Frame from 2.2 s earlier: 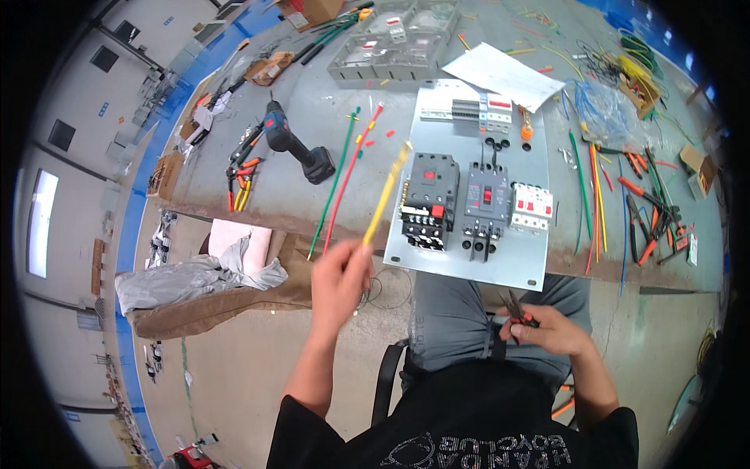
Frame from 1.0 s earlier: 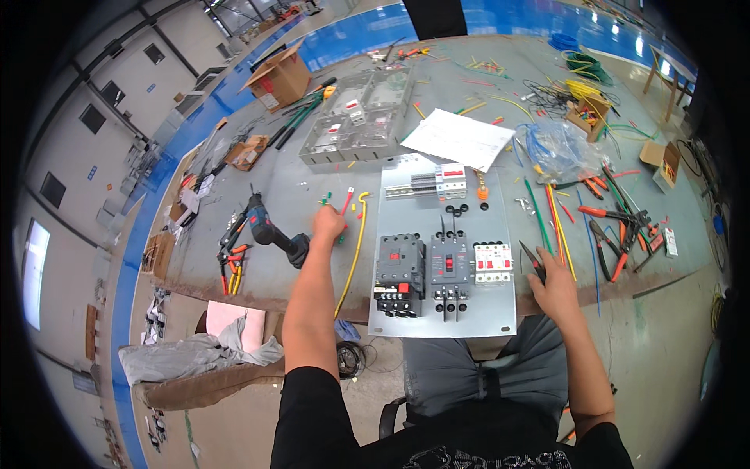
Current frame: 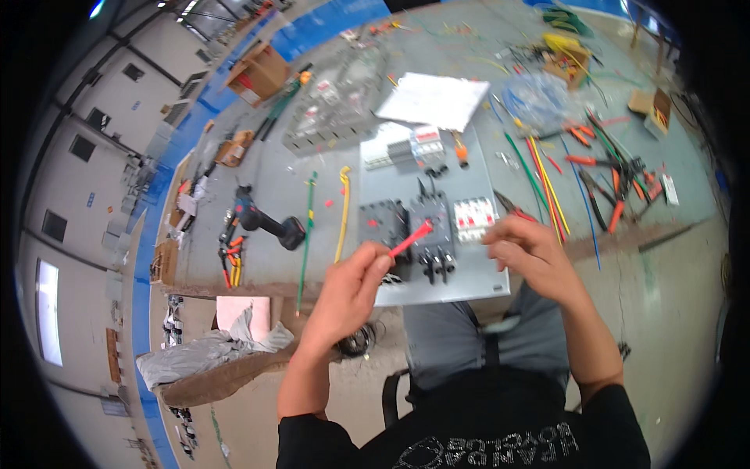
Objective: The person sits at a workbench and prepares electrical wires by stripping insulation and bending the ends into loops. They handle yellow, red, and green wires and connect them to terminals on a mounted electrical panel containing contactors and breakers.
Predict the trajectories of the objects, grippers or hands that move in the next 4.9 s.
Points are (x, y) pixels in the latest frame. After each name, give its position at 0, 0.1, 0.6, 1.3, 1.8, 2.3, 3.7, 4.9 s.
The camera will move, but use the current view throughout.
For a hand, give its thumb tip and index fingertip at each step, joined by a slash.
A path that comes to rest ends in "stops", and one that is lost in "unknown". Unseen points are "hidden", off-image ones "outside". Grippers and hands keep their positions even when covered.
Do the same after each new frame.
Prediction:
red wire with ring terminal: (395, 250) (431, 293) (391, 361) (402, 356) (410, 351) (414, 363) (405, 335) (415, 339)
red-handled needle-nose pliers: (514, 211) (514, 211) (514, 211) (514, 211) (514, 211) (514, 211) (520, 209) (488, 373)
left hand: (384, 259)/(385, 263) (416, 297)/(418, 301) (466, 342)/(467, 332) (461, 331)/(463, 319) (474, 346)/(475, 336) (474, 353)/(479, 338) (444, 323)/(446, 304) (467, 363)/(474, 354)
right hand: (494, 247)/(492, 247) (484, 273)/(485, 278) (494, 326)/(495, 340) (489, 340)/(466, 344) (503, 375)/(488, 356) (487, 376)/(460, 331) (524, 225)/(528, 203) (504, 391)/(483, 401)

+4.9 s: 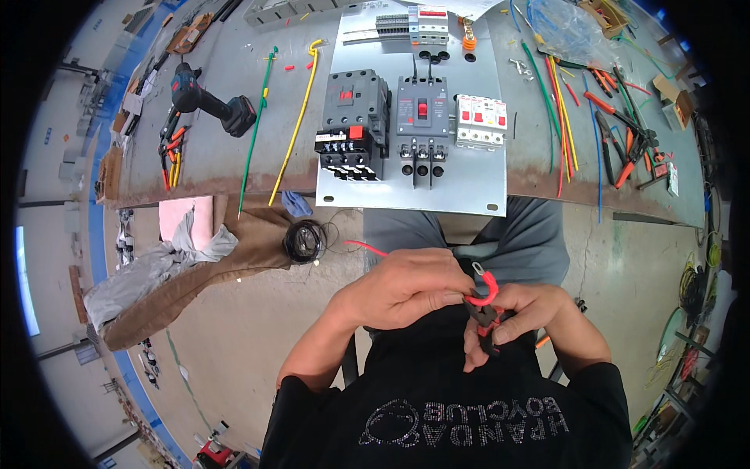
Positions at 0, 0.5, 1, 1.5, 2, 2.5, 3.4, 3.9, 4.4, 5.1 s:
red wire with ring terminal: (387, 257) (399, 259) (362, 305) (364, 273) (366, 270) (376, 265) (372, 261) (377, 274) (362, 264) (363, 271)
red-handled needle-nose pliers: (485, 320) (480, 332) (478, 297) (478, 293) (491, 286) (501, 290) (494, 291) (497, 288) (513, 234) (528, 130)
left hand: (459, 302)/(470, 291) (461, 347)/(467, 312) (460, 303)/(461, 282) (472, 313)/(459, 268) (470, 311)/(448, 281) (480, 321)/(444, 293) (470, 309)/(461, 274) (476, 305)/(463, 272) (425, 258)/(437, 247) (444, 236)/(451, 241)
right hand: (498, 343)/(468, 350) (481, 366)/(473, 362) (465, 320)/(462, 298) (471, 306)/(458, 281) (493, 293)/(477, 261) (492, 301)/(491, 282) (481, 310)/(466, 265) (479, 299)/(480, 280) (503, 250)/(497, 219) (481, 210)/(481, 223)

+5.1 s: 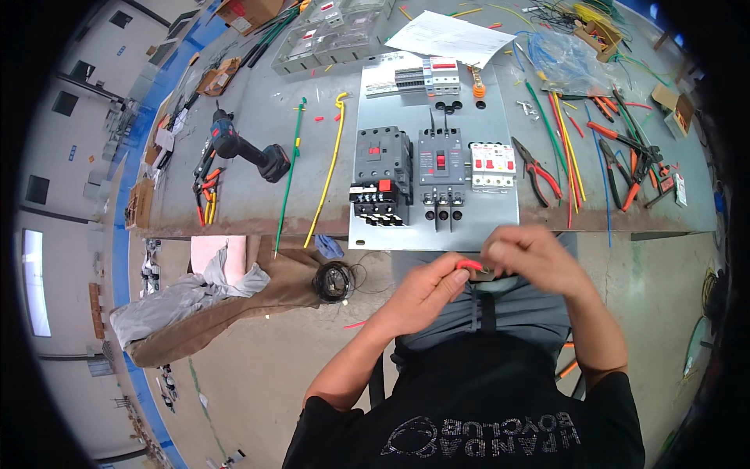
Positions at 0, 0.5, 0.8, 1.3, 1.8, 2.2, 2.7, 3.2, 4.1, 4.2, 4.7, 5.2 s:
red wire with ring terminal: (393, 305) (390, 295) (400, 293) (415, 292) (425, 304) (414, 321) (488, 278) (491, 280) (404, 310) (410, 313) (416, 325) (307, 130)
left hand: (464, 273)/(470, 276) (471, 287)/(465, 284) (478, 295)/(476, 288) (492, 296)/(493, 290) (495, 291)/(500, 279) (492, 292)/(506, 282) (485, 287)/(497, 284) (487, 290)/(497, 290) (493, 298)/(496, 295) (494, 301)/(497, 295) (498, 303)/(502, 292) (312, 130)/(321, 125)
right hand: (495, 247)/(496, 259) (484, 275)/(496, 300) (506, 250)/(493, 285) (492, 238)/(459, 283) (505, 225)/(469, 280) (507, 228)/(466, 261) (505, 265)/(503, 277) (505, 269)/(507, 285) (498, 230)/(473, 271) (489, 242)/(470, 278) (483, 253)/(476, 286) (524, 217)/(516, 226)

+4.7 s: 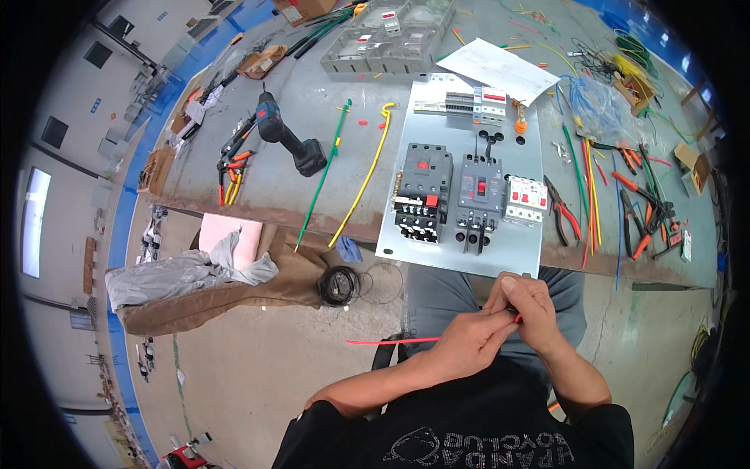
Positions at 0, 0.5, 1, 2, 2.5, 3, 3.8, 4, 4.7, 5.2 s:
red wire with ring terminal: (434, 339) (358, 133) (367, 161) (372, 174) (378, 174) (400, 95) (427, 302) (433, 295) (456, 323) (443, 319)
left hand: (512, 328)/(517, 318) (364, 135)/(371, 131) (383, 110)/(379, 116) (388, 123)/(379, 125) (391, 122)/(381, 127) (399, 106)/(389, 109) (506, 312)/(526, 299) (491, 349)/(519, 342) (527, 337)/(541, 327) (508, 329)/(528, 317)
right hand: (509, 279)/(495, 309) (545, 253)/(535, 259) (554, 253)/(556, 263) (553, 254)/(556, 262) (554, 253)/(557, 261) (566, 240)/(558, 253) (557, 293)/(544, 333) (541, 347)/(542, 374) (559, 326)/(548, 356) (546, 315)/(540, 349)

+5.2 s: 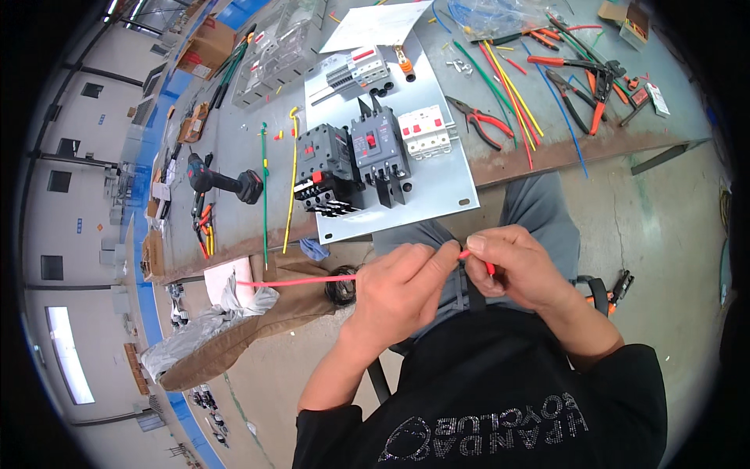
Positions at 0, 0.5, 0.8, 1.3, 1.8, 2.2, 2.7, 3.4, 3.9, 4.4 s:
red wire with ring terminal: (350, 278) (365, 289) (360, 295) (362, 298) (368, 300) (375, 292) (388, 280) (393, 288) (379, 275) (381, 284)
left hand: (440, 266)/(449, 245) (450, 324)/(464, 310) (442, 299)/(450, 282) (448, 300)/(451, 282) (452, 290)/(451, 272) (441, 263)/(441, 249) (467, 279)/(470, 262) (464, 271)/(464, 255) (449, 262)/(448, 244) (448, 281)/(453, 265)
right hand: (472, 235)/(486, 275) (469, 299)/(495, 314) (478, 280)/(479, 268) (481, 272)/(477, 255) (479, 270)/(477, 255) (456, 249)/(459, 238) (451, 209)/(422, 263) (465, 200)/(443, 262) (466, 249)/(464, 269) (476, 254)/(486, 276)

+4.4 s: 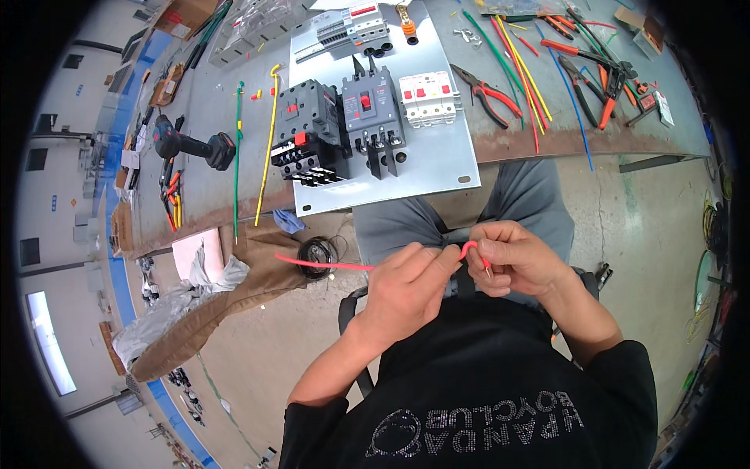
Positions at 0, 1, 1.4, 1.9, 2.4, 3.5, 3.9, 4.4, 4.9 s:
red wire with ring terminal: (370, 269) (371, 267) (371, 282) (370, 281) (384, 283) (380, 286) (334, 310) (325, 292) (342, 317)
red-handled needle-nose pliers: (484, 91) (484, 91) (484, 91) (484, 91) (484, 91) (484, 91) (482, 87) (483, 277) (475, 270)
left hand: (445, 268)/(453, 251) (447, 271)/(456, 249) (459, 277)/(461, 265) (455, 258)/(455, 254) (466, 287)/(468, 273) (449, 247)/(449, 229) (403, 225)/(402, 205) (411, 237)/(412, 217) (430, 254)/(436, 233)
right hand: (482, 241)/(490, 266) (488, 245)/(477, 272) (474, 251)/(486, 274) (473, 246)/(483, 261) (475, 257)/(496, 276) (476, 202)/(476, 217) (489, 112)/(497, 87) (490, 291)/(458, 285) (474, 297)/(462, 285)

